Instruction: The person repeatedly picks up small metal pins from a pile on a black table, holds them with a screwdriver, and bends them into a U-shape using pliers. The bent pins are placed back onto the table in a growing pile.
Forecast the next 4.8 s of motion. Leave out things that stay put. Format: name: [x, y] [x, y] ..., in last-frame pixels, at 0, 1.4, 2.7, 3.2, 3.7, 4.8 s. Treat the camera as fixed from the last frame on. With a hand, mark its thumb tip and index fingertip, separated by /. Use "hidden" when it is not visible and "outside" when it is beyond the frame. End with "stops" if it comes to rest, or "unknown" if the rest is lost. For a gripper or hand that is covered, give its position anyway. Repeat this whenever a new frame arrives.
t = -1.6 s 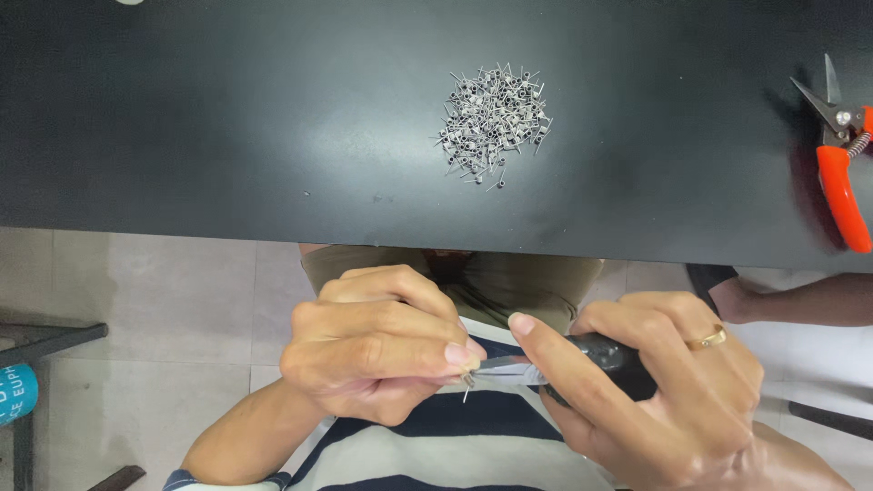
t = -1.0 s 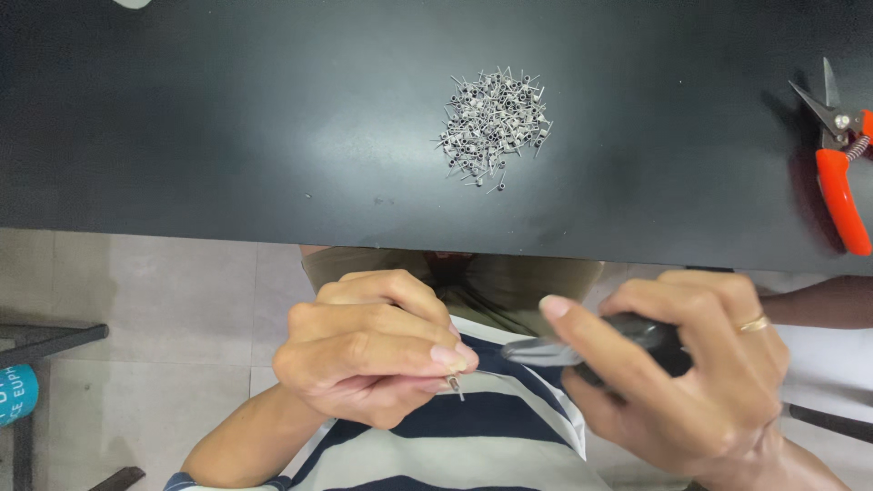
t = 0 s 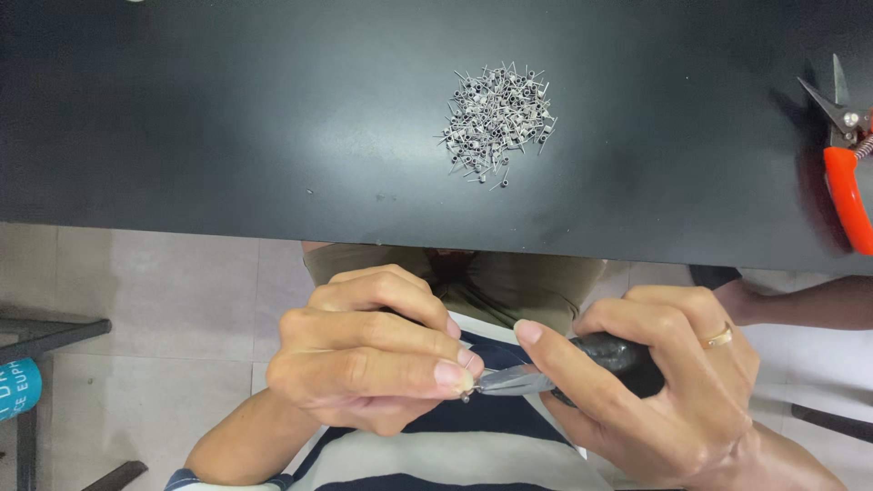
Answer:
black-handled needle-nose pliers: [589, 368] [600, 358] [597, 327] [584, 285] [595, 289] [492, 324]
small black and yellow screwdriver: hidden hidden [462, 321] [460, 310] [440, 276] [439, 255]
small coiled metal pin: [467, 394] [482, 378] hidden [519, 307] [496, 276] [495, 246]
left hand: [457, 369]/[458, 374] [483, 359]/[476, 362] [514, 322]/[510, 321] [472, 329]/[518, 310] [466, 295]/[495, 274] [473, 266]/[485, 248]
right hand: [554, 363]/[529, 330] [580, 330]/[535, 315] [517, 328]/[543, 298] [526, 298]/[546, 275] [560, 310]/[561, 266] [484, 331]/[452, 312]

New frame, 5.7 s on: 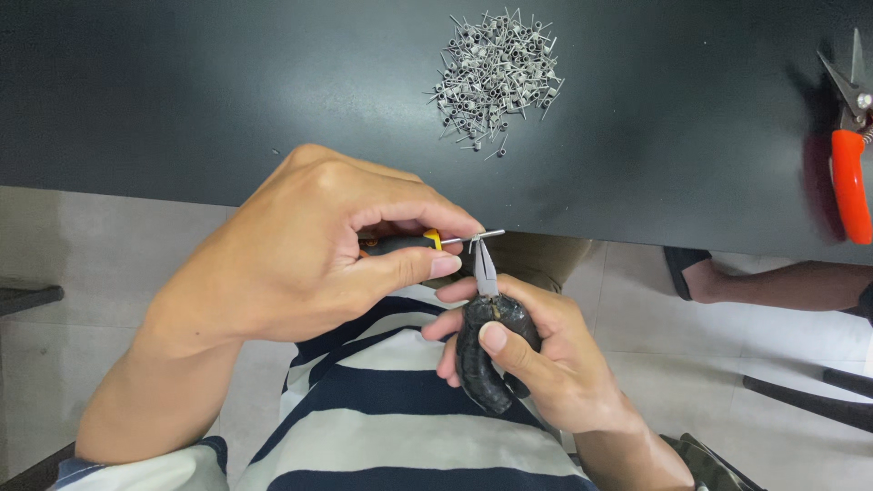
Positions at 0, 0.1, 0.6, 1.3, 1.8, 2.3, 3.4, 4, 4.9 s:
black-handled needle-nose pliers: [492, 316] [492, 316] [554, 307] [583, 275] [801, 215] [799, 199] [823, 181] [823, 176] [751, 128]
small black and yellow screwdriver: [420, 243] [420, 243] [427, 253] [420, 252] [287, 153] [316, 117] [340, 348] [389, 356] [388, 229]
small coiled metal pin: [475, 240] [474, 240] [486, 250] [477, 253] [370, 145] [370, 146] hidden hidden hidden
left hand: [453, 256]/[468, 239] [453, 256]/[468, 243] [462, 273]/[480, 247] [452, 274]/[477, 249] [318, 181]/[365, 116] [380, 165]/[367, 66] [428, 341]/[405, 319] [451, 346]/[437, 331] [402, 247]/[422, 228]
right hand: [484, 327]/[444, 297] [484, 328]/[448, 305] [537, 324]/[498, 283] [563, 306]/[554, 245] [846, 201]/[790, 184] [810, 188]/[818, 152] [794, 177]/[797, 150] [825, 168]/[809, 141] [709, 136]/[764, 83]

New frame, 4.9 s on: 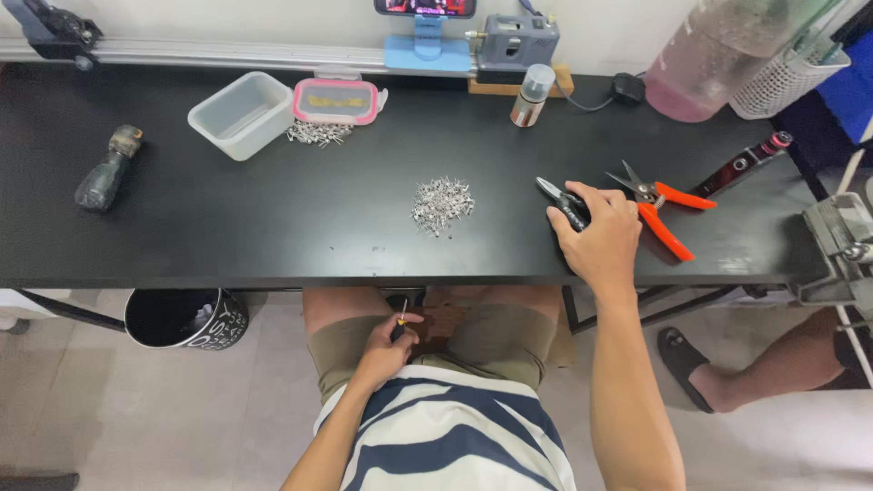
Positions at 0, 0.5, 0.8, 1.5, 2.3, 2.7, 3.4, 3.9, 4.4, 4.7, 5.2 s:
black-handled needle-nose pliers: [570, 206] [570, 211] [576, 208] [575, 210] [579, 210] [560, 184] [560, 184] [560, 184] [560, 184] [560, 184] [534, 218]
small black and yellow screwdriver: [398, 326] [398, 329] [398, 326] [400, 328] [402, 330] [427, 328] [415, 276] [426, 289] [431, 294] [425, 286] [408, 241]
small coiled metal pin: hidden hidden hidden hidden hidden hidden hidden [467, 284] [461, 289] [451, 278] [433, 228]
left hand: [409, 339]/[423, 324] [410, 339]/[419, 324] [408, 339]/[419, 326] [411, 343]/[419, 330] [414, 342]/[422, 325] [434, 325]/[449, 311] [433, 282]/[436, 276] [443, 293]/[453, 285] [448, 299]/[470, 282] [437, 290]/[461, 276] [420, 245]/[439, 224]
right hand: [553, 213]/[567, 188] [556, 213]/[565, 193] [561, 211]/[570, 191] [562, 210]/[569, 191] [563, 210]/[570, 194] [559, 195]/[554, 195] [468, 223]/[474, 229] [471, 285]/[470, 279] [463, 291]/[461, 285] [541, 212]/[548, 188] [531, 230]/[534, 193]

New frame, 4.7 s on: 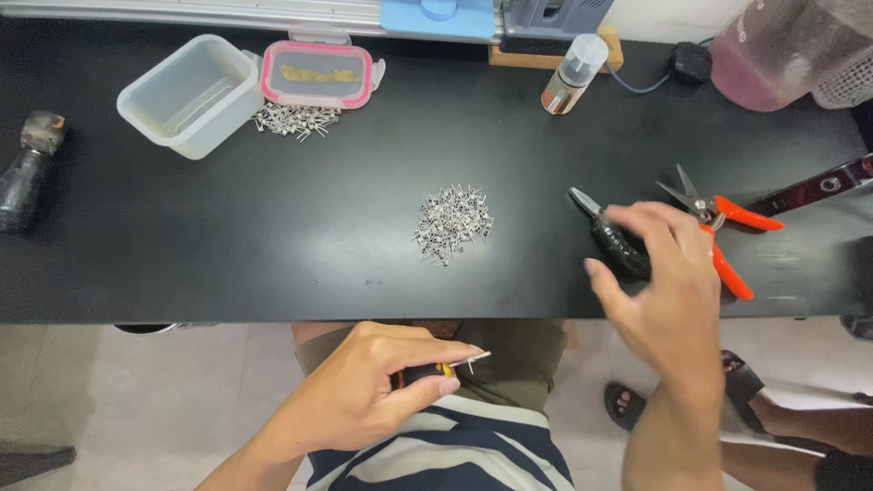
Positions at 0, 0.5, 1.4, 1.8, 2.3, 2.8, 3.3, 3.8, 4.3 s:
black-handled needle-nose pliers: [611, 233] [585, 283] [508, 324] [516, 333] [523, 334] stops
small black and yellow screwdriver: [435, 371] [415, 327] [421, 320] [423, 319] [423, 319] [432, 314] [427, 321] [424, 326] [415, 330]
small coiled metal pin: [471, 361] [450, 307] [455, 287] [456, 291] [457, 298] [459, 292] [455, 301] [453, 304] [448, 314]
left hand: [452, 381]/[483, 357] [432, 334]/[459, 301] [437, 324]/[457, 278] [437, 323]/[457, 281] [434, 318]/[447, 282] [437, 318]/[449, 284] [440, 328]/[452, 291] [446, 332]/[454, 281] [433, 346]/[447, 324]
right hand: [587, 257]/[601, 227] [575, 287]/[584, 237] [512, 317]/[504, 280] [511, 330]/[512, 296] [524, 327]/[512, 291] [518, 339]/[506, 301] [518, 345]/[503, 305] [519, 340]/[504, 300] [533, 339]/[502, 302]

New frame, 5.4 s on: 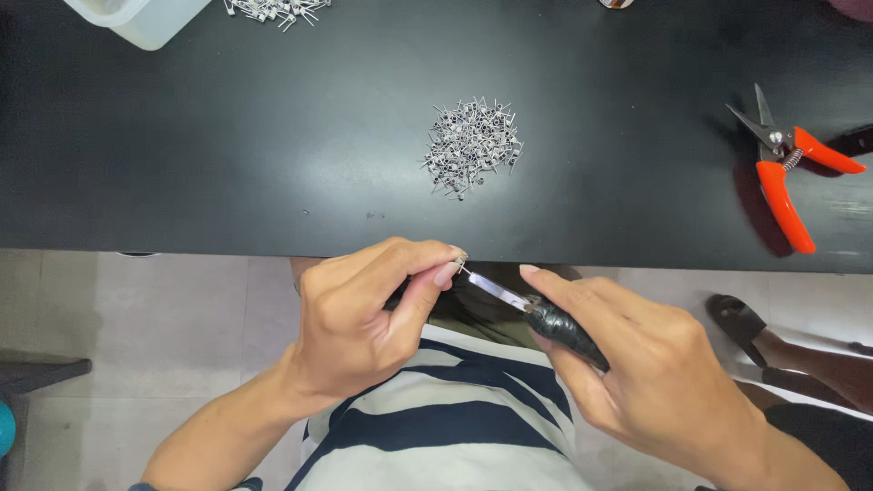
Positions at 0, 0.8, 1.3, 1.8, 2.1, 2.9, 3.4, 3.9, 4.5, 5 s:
black-handled needle-nose pliers: [548, 318] [576, 348] [568, 353] [565, 352] [573, 352] [570, 363] [567, 368] [564, 368] [576, 352] [575, 354]
small coiled metal pin: [461, 265] [454, 373] [456, 369] [457, 367] [447, 368] [449, 390] [446, 395] [454, 384] [466, 370] [465, 368]
left hand: [442, 260]/[456, 262] [455, 365]/[454, 352] [448, 349]/[453, 351] [449, 335]/[452, 351] [444, 347]/[445, 349] [438, 367]/[443, 369] [438, 363]/[440, 373] [455, 378]/[449, 368] [465, 350]/[460, 353] [463, 344]/[456, 350]
right hand: [545, 333]/[531, 273] [559, 324]/[514, 316] [530, 358]/[508, 318] [538, 349]/[506, 318] [548, 348]/[514, 315] [559, 347]/[511, 329] [561, 337]/[510, 328] [549, 357]/[504, 340] [556, 337]/[511, 314] [563, 329]/[512, 315]

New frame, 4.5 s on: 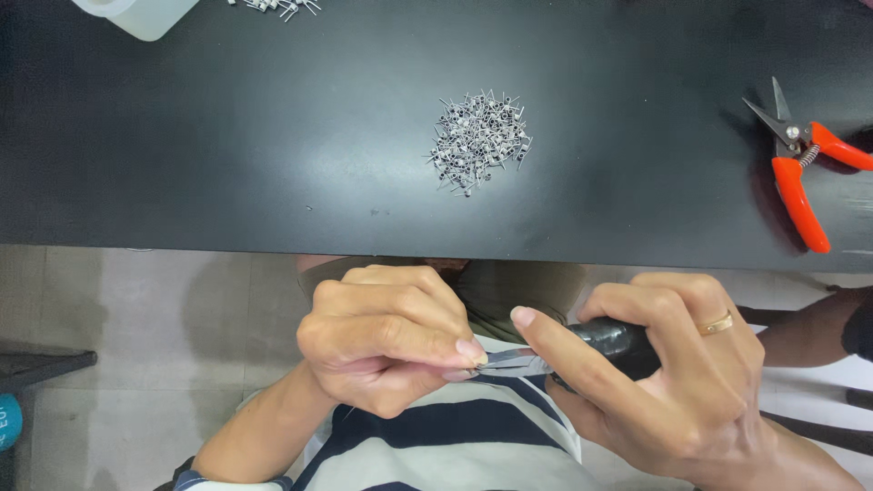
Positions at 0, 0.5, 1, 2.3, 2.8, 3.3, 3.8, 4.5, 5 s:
black-handled needle-nose pliers: [589, 353] [588, 355] [580, 355] [572, 290] [572, 285] [501, 334] [491, 325] [518, 341] [515, 333]
small black and yellow screwdriver: hidden hidden hidden [447, 314] [444, 290] [436, 255] [439, 255] [434, 265] [440, 260]
small coiled metal pin: [476, 371] [475, 369] [473, 376] [507, 308] [501, 291] [488, 252] stops
left hand: [475, 351]/[470, 354] [473, 345]/[466, 351] [474, 355]/[471, 357] [470, 334]/[507, 301] [466, 312]/[510, 289] [466, 275]/[486, 250] [468, 273]/[489, 248] [460, 279]/[482, 256] [467, 277]/[489, 250]
right hand: [569, 338]/[522, 314] [576, 329]/[523, 315] [540, 362]/[520, 320] [509, 302]/[531, 283] [550, 314]/[533, 273] [492, 340]/[454, 299] [487, 333]/[445, 305] [511, 349]/[474, 323] [508, 341]/[471, 312]

